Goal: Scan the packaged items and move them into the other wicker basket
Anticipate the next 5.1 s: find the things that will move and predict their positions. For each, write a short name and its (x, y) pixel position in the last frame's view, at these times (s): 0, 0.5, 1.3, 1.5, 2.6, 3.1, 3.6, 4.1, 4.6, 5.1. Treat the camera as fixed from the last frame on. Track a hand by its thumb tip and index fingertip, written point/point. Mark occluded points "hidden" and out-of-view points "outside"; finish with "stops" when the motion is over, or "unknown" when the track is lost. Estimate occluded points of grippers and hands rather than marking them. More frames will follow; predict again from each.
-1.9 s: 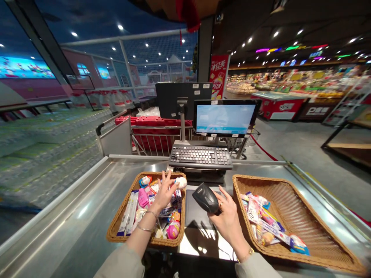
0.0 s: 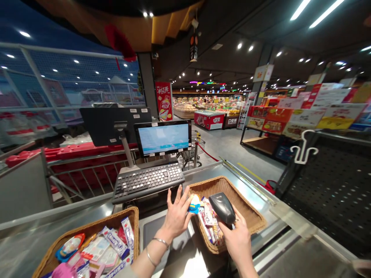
black handheld barcode scanner: (222, 208) (221, 209) (169, 223) (162, 230) (152, 239) (153, 237) (154, 235) (158, 232) stops
white and blue milk candy stick: outside outside outside outside outside outside (96, 269) (100, 261) (103, 253) (111, 251)
left hand: (191, 209)/(194, 195) (188, 207)/(191, 193) (110, 272)/(114, 250) outside/(103, 266) outside outside (115, 267)/(118, 262) (109, 231)/(110, 229) (80, 266)/(83, 264) (105, 267)/(106, 249)
right hand: (220, 218)/(223, 210) (219, 218)/(222, 210) (170, 237)/(172, 225) (162, 245)/(163, 235) (152, 254)/(154, 247) (153, 252)/(154, 245) (155, 251)/(156, 242) (159, 247)/(160, 237) stops

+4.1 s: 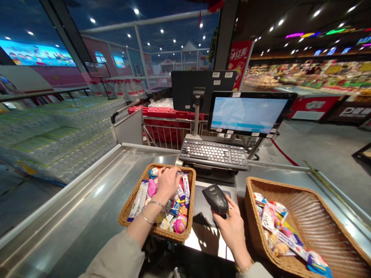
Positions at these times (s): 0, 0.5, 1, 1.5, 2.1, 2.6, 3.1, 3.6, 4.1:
black handheld barcode scanner: (215, 199) (213, 198) (214, 199) (218, 198) (223, 198) (221, 199) (226, 202) (231, 204) (244, 205)
white and blue milk candy stick: (171, 190) (173, 186) (177, 188) (179, 189) (179, 183) (196, 175) (206, 175) (211, 174) (221, 174)
left hand: (179, 175)/(179, 175) (161, 185)/(162, 185) (172, 194)/(173, 185) (171, 191)/(171, 192) (173, 186)/(172, 187) (188, 179)/(187, 179) (197, 178)/(196, 179) (202, 177)/(201, 178) (213, 177)/(212, 178)
right hand: (215, 211)/(216, 203) (213, 210)/(213, 202) (215, 211)/(215, 203) (218, 210)/(217, 202) (224, 209)/(223, 201) (225, 213)/(222, 203) (231, 217)/(227, 206) (236, 219)/(232, 208) (248, 221)/(248, 203)

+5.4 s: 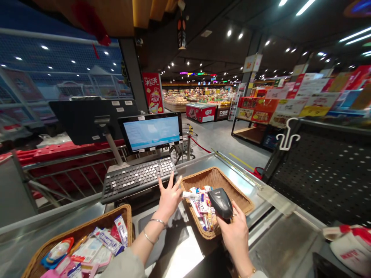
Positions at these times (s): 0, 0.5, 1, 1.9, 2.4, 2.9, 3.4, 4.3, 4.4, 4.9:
black handheld barcode scanner: (220, 203) (224, 203) (198, 201) (161, 214) (153, 220) (152, 219) (154, 217) (152, 224) stops
white and blue milk candy stick: (192, 195) (204, 204) stops
yellow-orange snack packet: (78, 244) (78, 244) (78, 244) hidden hidden hidden hidden (96, 245) (96, 244) (91, 259)
left hand: (182, 194)/(182, 194) (187, 189)/(193, 178) (166, 203)/(165, 189) (113, 244)/(112, 227) (83, 266)/(81, 250) (72, 256)/(75, 247) (79, 243)/(82, 244) (87, 242)/(88, 246) (88, 245)/(89, 246) (77, 274)/(72, 277)
right hand: (218, 214)/(220, 206) (221, 213)/(224, 206) (197, 210)/(200, 202) (160, 226)/(163, 219) (151, 233)/(155, 226) (150, 232)/(154, 224) (153, 229)/(157, 221) (151, 236)/(154, 227) stops

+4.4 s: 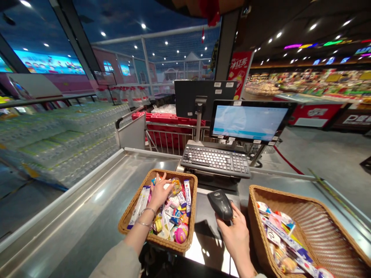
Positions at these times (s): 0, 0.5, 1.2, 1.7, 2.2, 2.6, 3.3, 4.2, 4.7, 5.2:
black handheld barcode scanner: (220, 205) (219, 206) (220, 204) (217, 202) (218, 201) (214, 203) (216, 206) (219, 208) (231, 211) (253, 217)
yellow-orange snack packet: (175, 187) (171, 193) (171, 192) (170, 195) (172, 192) (182, 187) (198, 186) (202, 186) (211, 187) (227, 189)
left hand: (172, 184)/(172, 185) (165, 195)/(163, 195) (165, 195)/(168, 190) (168, 201)/(168, 185) (169, 196)/(170, 187) (177, 193)/(179, 181) (195, 190)/(197, 178) (199, 191)/(202, 178) (208, 191)/(212, 179) (225, 194)/(231, 181)
right hand: (219, 215)/(220, 209) (218, 216)/(220, 210) (219, 215)/(221, 208) (217, 213)/(218, 207) (219, 214)/(219, 205) (219, 216)/(218, 208) (224, 217)/(222, 208) (227, 220)/(225, 211) (240, 225)/(236, 212) (260, 233)/(258, 220)

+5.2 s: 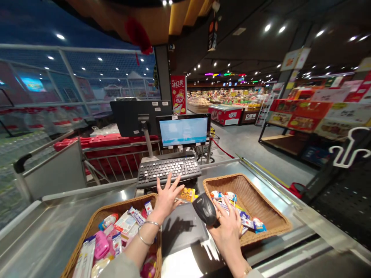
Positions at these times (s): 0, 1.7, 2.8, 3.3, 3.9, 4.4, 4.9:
black handheld barcode scanner: (205, 209) (250, 210) (187, 209) (177, 214) (174, 216) (176, 214) (177, 213)
yellow-orange snack packet: (187, 195) (231, 199) stops
pink plastic candy pack: (101, 245) (101, 245) (101, 245) (101, 245) (101, 245) (101, 245) (106, 235)
left hand: (183, 200)/(185, 186) (212, 196)/(215, 186) (155, 222)/(158, 207) (135, 237)/(138, 221) (107, 248)/(103, 230) (111, 251)/(102, 232) (114, 243)/(108, 223)
right hand: (212, 220)/(209, 210) (247, 218)/(252, 215) (186, 219)/(188, 214) (176, 225)/(179, 221) (173, 228)/(175, 225) (175, 225)/(178, 223) (175, 224)/(179, 220)

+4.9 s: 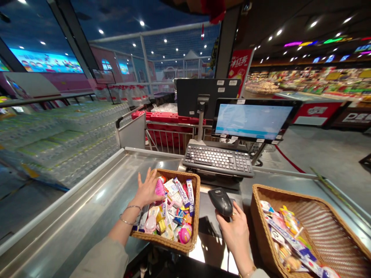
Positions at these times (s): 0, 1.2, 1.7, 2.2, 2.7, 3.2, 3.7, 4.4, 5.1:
black handheld barcode scanner: (220, 202) (226, 204) (226, 203) (227, 203) (227, 203) (227, 202) (225, 203) (227, 203) (230, 208)
pink plastic candy pack: (159, 188) (175, 193) (173, 188) (180, 187) (181, 194) (179, 196) (176, 195) (186, 185) (210, 183)
left hand: (164, 197)/(161, 181) (182, 201)/(179, 186) (175, 187)/(174, 188) (178, 187)/(177, 188) (178, 189)/(176, 193) (173, 193)/(175, 187) (173, 200)/(173, 191) (178, 189)/(181, 186) (201, 184)/(205, 181)
right hand: (218, 212)/(221, 210) (225, 214)/(226, 210) (225, 214)/(226, 209) (225, 214)/(226, 209) (226, 214)/(227, 210) (226, 213)/(227, 209) (224, 213)/(225, 210) (227, 215)/(228, 208) (237, 225)/(232, 211)

